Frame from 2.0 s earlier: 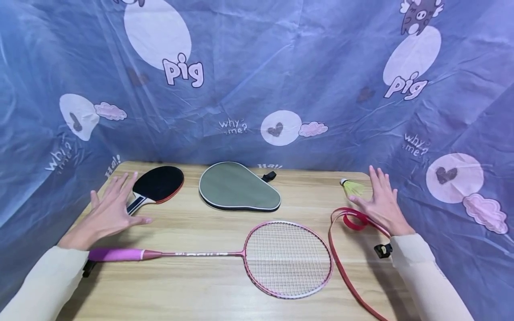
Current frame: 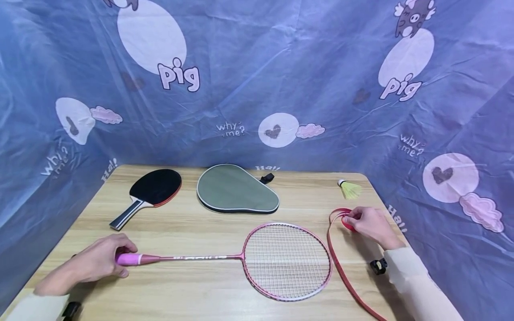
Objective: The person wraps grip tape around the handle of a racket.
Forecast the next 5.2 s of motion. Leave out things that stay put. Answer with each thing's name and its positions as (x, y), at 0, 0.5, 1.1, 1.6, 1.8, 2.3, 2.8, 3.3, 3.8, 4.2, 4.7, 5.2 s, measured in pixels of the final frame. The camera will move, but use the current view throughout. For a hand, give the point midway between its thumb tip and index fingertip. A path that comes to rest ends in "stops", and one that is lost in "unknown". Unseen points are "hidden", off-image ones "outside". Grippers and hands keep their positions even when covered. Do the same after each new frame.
pink badminton racket: (220, 258) (220, 258) (220, 257) (220, 256) (220, 255) (222, 226) (224, 235) (225, 235) (225, 237) (226, 233) (227, 228) (237, 221)
left hand: (134, 269) (134, 268) (134, 267) (134, 265) (134, 265) (138, 250) (139, 250) (142, 250) (144, 250) (146, 247) (148, 245) (158, 245)
right hand: (353, 222) (351, 223) (353, 223) (363, 217) (367, 215) (373, 207) (359, 228) (358, 209) (353, 209) (345, 212) (341, 211) (354, 194)

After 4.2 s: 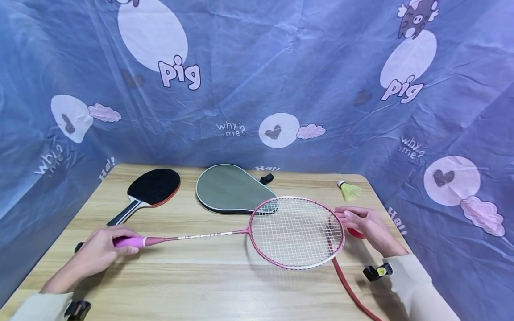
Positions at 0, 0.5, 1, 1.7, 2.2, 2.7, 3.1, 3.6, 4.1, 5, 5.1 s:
pink badminton racket: (224, 234) (226, 229) (236, 221) (247, 217) (251, 214) (254, 208) (256, 199) (253, 174) (250, 143) (230, 106) (222, 101)
left hand: (142, 247) (144, 244) (154, 244) (165, 264) (174, 268) (178, 265) (184, 258) (195, 245) (213, 231) (232, 208) (231, 206)
right hand: (346, 213) (342, 212) (355, 194) (366, 163) (371, 149) (384, 138) (399, 130) (385, 136) (330, 164) (255, 205) (252, 207)

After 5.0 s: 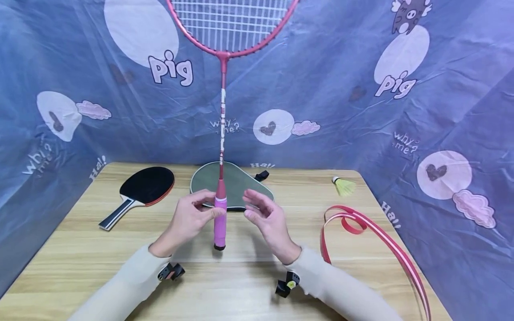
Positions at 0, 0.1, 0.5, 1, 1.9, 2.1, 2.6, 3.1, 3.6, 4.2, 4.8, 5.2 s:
pink badminton racket: (223, 103) (215, 98) (212, 93) (226, 93) (231, 96) (230, 96) (239, 97) stops
red grip tape strip: (324, 249) (324, 249) (324, 249) (324, 249) (324, 249) (324, 249) (324, 249) (324, 249) (324, 249) (324, 249) (324, 249) (303, 266)
left hand: (227, 206) (226, 204) (230, 200) (238, 203) stops
right hand: (250, 203) (247, 205) (237, 212) (232, 224) (238, 224) (238, 225) (237, 225) (236, 226) (271, 185) (338, 180) (353, 229) (350, 235)

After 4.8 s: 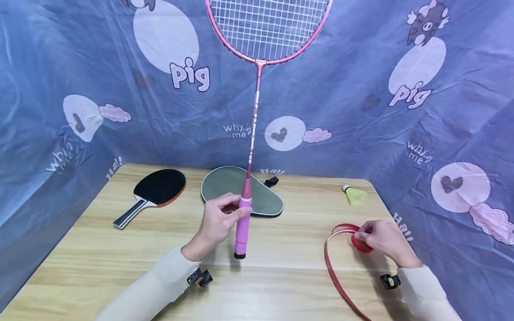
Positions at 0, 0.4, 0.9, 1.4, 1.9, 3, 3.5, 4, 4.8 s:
pink badminton racket: (257, 105) (257, 105) (256, 106) (256, 106) (259, 107) (266, 107) (267, 106) (268, 105) (285, 108)
red grip tape strip: (328, 258) (329, 261) (330, 261) (330, 262) (338, 262) (311, 256) (287, 263) stops
left hand: (255, 207) (255, 208) (254, 208) (254, 208) (256, 209) (263, 210) (264, 209) (266, 208) (261, 203)
right hand: (365, 240) (362, 245) (371, 230) (392, 203) (400, 178) (309, 183) (268, 199) (265, 196) (264, 195)

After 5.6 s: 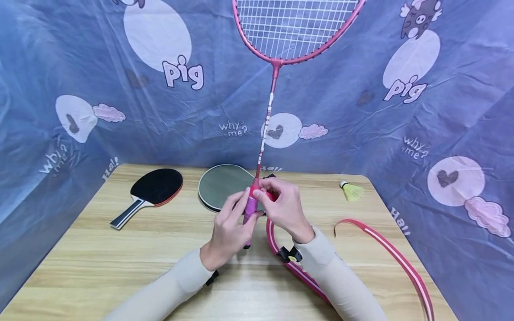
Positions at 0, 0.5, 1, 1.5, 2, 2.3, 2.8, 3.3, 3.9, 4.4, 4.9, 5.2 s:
pink badminton racket: (271, 103) (270, 101) (268, 102) (261, 101) (270, 102) (272, 100) (255, 105) (261, 108) (260, 108) (267, 103) (247, 102) (252, 101)
left hand: (260, 201) (256, 199) (259, 204) (259, 204) (261, 206) (260, 202) (259, 205) (263, 209) (266, 213) (265, 212) (263, 211) (260, 209)
right hand: (258, 191) (257, 193) (260, 196) (261, 191) (261, 194) (261, 191) (257, 196) (262, 200) (265, 200) (263, 195) stops

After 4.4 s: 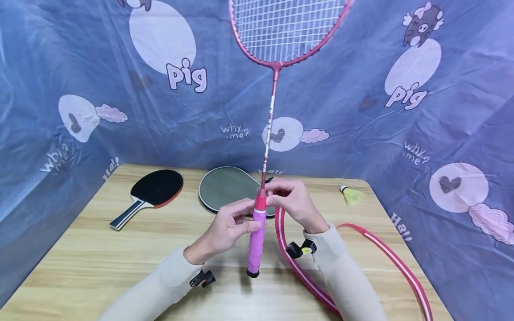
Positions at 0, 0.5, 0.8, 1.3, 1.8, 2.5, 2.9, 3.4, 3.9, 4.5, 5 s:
pink badminton racket: (272, 107) (252, 106) (257, 105) (256, 105) (267, 105) (269, 101) (271, 99) (284, 102) (265, 101) (271, 104) (272, 101)
red grip tape strip: (292, 262) (293, 264) (296, 270) (298, 271) (299, 265) (298, 267) (296, 267) (295, 266) (298, 269) (306, 270) (302, 267)
left hand: (268, 215) (266, 215) (264, 212) (263, 208) (260, 201) (259, 203) (260, 204) (261, 202) (264, 206) stops

